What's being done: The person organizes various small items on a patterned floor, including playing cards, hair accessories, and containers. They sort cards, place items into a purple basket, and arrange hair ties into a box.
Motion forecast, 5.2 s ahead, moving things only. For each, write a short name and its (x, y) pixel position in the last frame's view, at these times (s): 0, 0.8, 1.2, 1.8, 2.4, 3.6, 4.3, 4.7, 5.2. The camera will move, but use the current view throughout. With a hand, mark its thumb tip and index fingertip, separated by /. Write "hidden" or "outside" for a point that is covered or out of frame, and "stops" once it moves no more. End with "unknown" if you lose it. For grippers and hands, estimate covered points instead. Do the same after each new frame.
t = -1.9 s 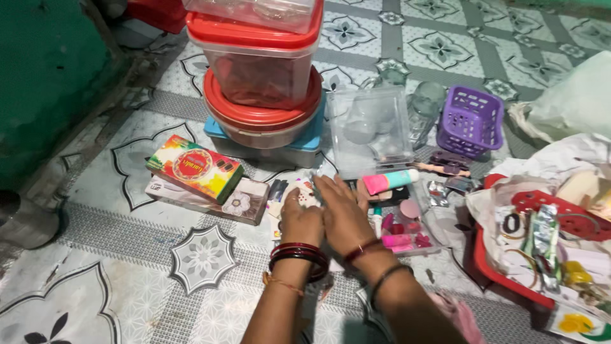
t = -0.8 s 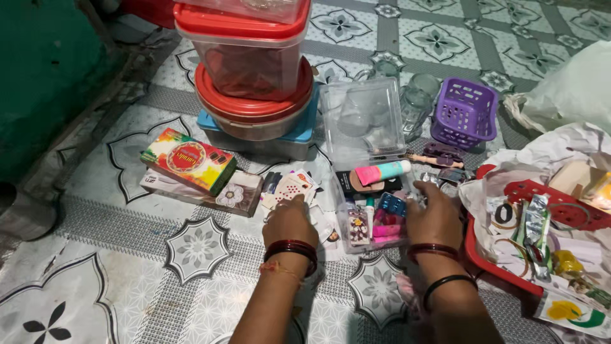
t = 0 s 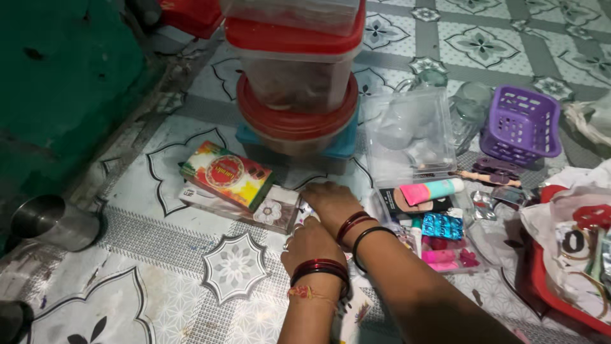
small blue blister pack: hidden (352, 215) (355, 220) (352, 223) (350, 220) hidden hidden hidden (519, 231)
left hand: (331, 244)/(313, 229) (340, 217)/(329, 204) (345, 217)/(343, 205) (344, 218)/(343, 207) (341, 223)/(344, 201) (346, 225)/(343, 209) (447, 280)/(454, 245) (400, 246)/(403, 228) (370, 232)/(370, 213)
right hand: (314, 212)/(303, 193) (361, 232)/(347, 207) (367, 229)/(358, 221) (366, 232)/(356, 223) (364, 234)/(354, 220) (498, 225)/(491, 219) (572, 269)/(596, 263) (593, 282)/(604, 284) (532, 240)/(528, 225)

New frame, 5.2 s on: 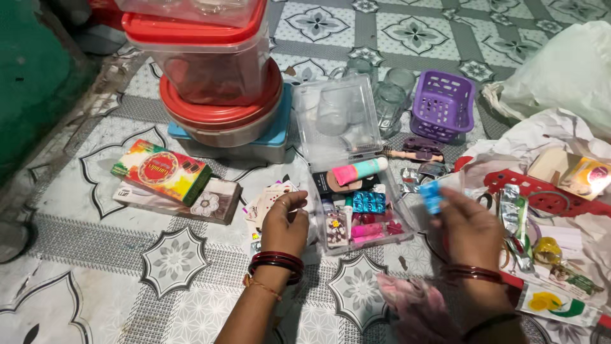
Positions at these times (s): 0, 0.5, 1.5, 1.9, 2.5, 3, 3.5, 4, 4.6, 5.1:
small blue blister pack: (432, 197) (375, 213) (390, 215) stops
stack of bindi cards: (267, 204) (267, 204) (268, 202) (249, 187) (293, 214) (292, 193) (289, 211) (300, 196) (311, 202) (298, 200)
left hand: (304, 212)/(304, 195) (303, 217)/(308, 197) (291, 238)/(273, 205) (257, 197)/(258, 191) (292, 199)/(269, 184) (289, 198)/(290, 184) (292, 212)/(285, 194) (297, 206)/(285, 186) (294, 202)/(297, 188) (289, 206)/(282, 186)
right hand: (443, 204)/(441, 191) (389, 220)/(385, 204) (322, 208)/(315, 196) (323, 200)/(315, 194) (323, 209)/(317, 191) (339, 188)/(334, 174) (328, 206)/(326, 195) (350, 198)/(346, 195) (354, 189)/(350, 180) (376, 189)/(368, 179)

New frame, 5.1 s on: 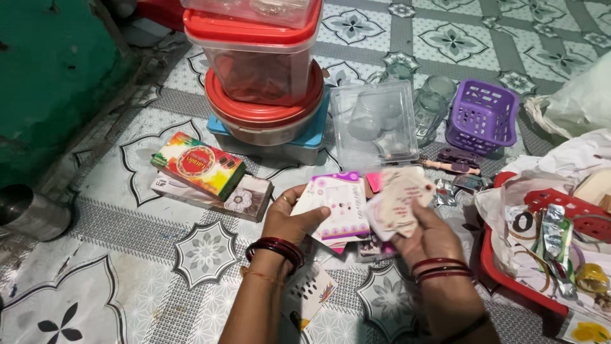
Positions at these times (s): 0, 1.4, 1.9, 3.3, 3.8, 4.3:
stack of bindi cards: (346, 207) (353, 212) (326, 226) (264, 230) (270, 233) (269, 233)
left hand: (327, 210)/(319, 190) (332, 194)/(344, 196) (324, 222)/(340, 213) (260, 209)/(264, 210) (265, 202)/(272, 204) (266, 218)/(269, 217)
right hand: (415, 199)/(405, 188) (369, 211)/(361, 198) (331, 268)/(365, 171) (293, 248)/(289, 205) (324, 199)/(327, 189) (299, 243)/(300, 222)

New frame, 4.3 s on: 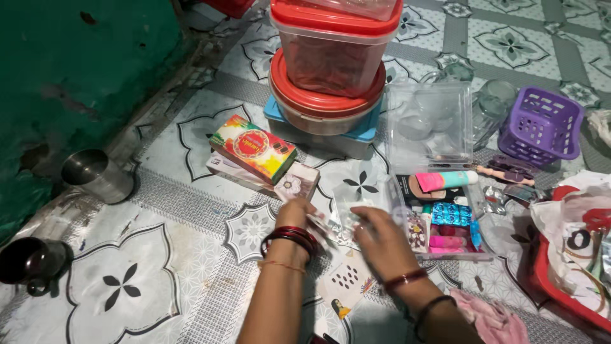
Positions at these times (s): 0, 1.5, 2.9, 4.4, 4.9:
stack of bindi cards: (313, 220) (344, 232) (327, 225) (310, 210) (327, 225)
silver blister pack: (343, 232) (575, 223) (587, 250) (595, 251) (595, 251)
left hand: (311, 205)/(314, 205) (350, 223)/(364, 213) (328, 206)/(336, 197) (320, 202)/(319, 197) (338, 205)/(339, 206)
right hand: (350, 231)/(350, 211) (580, 236)/(576, 232) (602, 260)/(604, 264) (382, 212)/(381, 200) (380, 229)/(382, 204)

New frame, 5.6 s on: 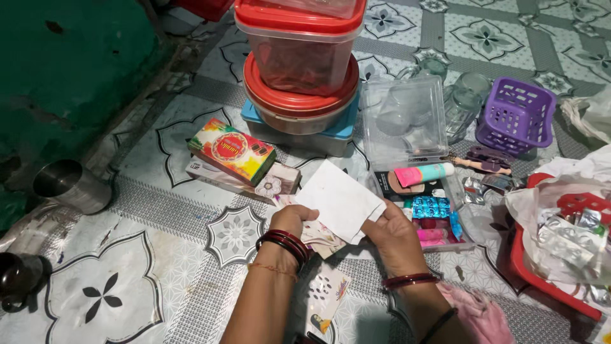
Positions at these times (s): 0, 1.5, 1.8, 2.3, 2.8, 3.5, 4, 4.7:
stack of bindi cards: (317, 234) (332, 198) (318, 216) (306, 216) (298, 220) (300, 219) (304, 224) (292, 217)
folded white paper: (339, 201) (369, 219) (458, 188) (574, 259) stops
white card with a woman's portrait: (368, 235) (368, 235) (368, 235) (368, 235) (368, 235) (329, 215) (340, 212) (332, 227)
card with red bindis: (336, 228) (336, 228) (336, 228) (336, 228) (325, 216) (311, 221) hidden hidden
left hand: (316, 210)/(317, 208) (344, 203)/(334, 178) (335, 205)/(327, 191) (309, 199)/(304, 192) (295, 195)/(295, 194) (303, 210)/(306, 210) (305, 202)/(309, 203) (299, 208)/(291, 207)
right hand: (361, 224)/(364, 199) (375, 221)/(379, 204) (479, 224)/(480, 214) (409, 217)/(414, 197) (320, 241)/(331, 211) (334, 226)/(342, 205) (343, 224)/(348, 213) (326, 241)/(343, 213)

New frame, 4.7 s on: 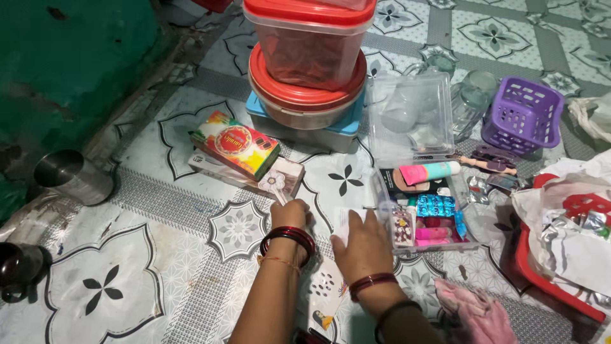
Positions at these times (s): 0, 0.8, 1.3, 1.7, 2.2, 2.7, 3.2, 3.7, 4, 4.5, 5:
stack of bindi cards: (298, 212) (315, 226) (321, 219) (318, 226) (314, 221) (314, 218) (327, 221) (336, 228) (343, 221) (389, 213) (434, 219)
card with black bindis: (325, 287) (325, 287) (325, 287) (325, 287) (340, 256) (332, 216) (331, 227) (341, 235) (343, 225) (391, 214) (436, 219)
white card with a woman's portrait: (344, 223) (339, 195) (322, 211) hidden hidden hidden hidden hidden hidden hidden hidden
left hand: (305, 203)/(297, 203) (313, 181)/(329, 188) (316, 182)/(326, 184) (309, 205)/(314, 201) (310, 192)/(311, 194) (300, 169)/(323, 174) (329, 213)/(339, 208) (346, 223)/(355, 221) (350, 226)/(355, 223) (382, 222)/(363, 190) (427, 276)/(418, 233)
right hand: (333, 237)/(350, 210) (359, 212)/(355, 189) (333, 210)/(335, 197) (325, 286)/(335, 240) (354, 249)/(362, 249) (359, 222)/(355, 222) (335, 271)/(356, 176) (328, 278)/(339, 180) (338, 257)/(352, 180) (416, 203)/(415, 181) (461, 216)/(470, 201)

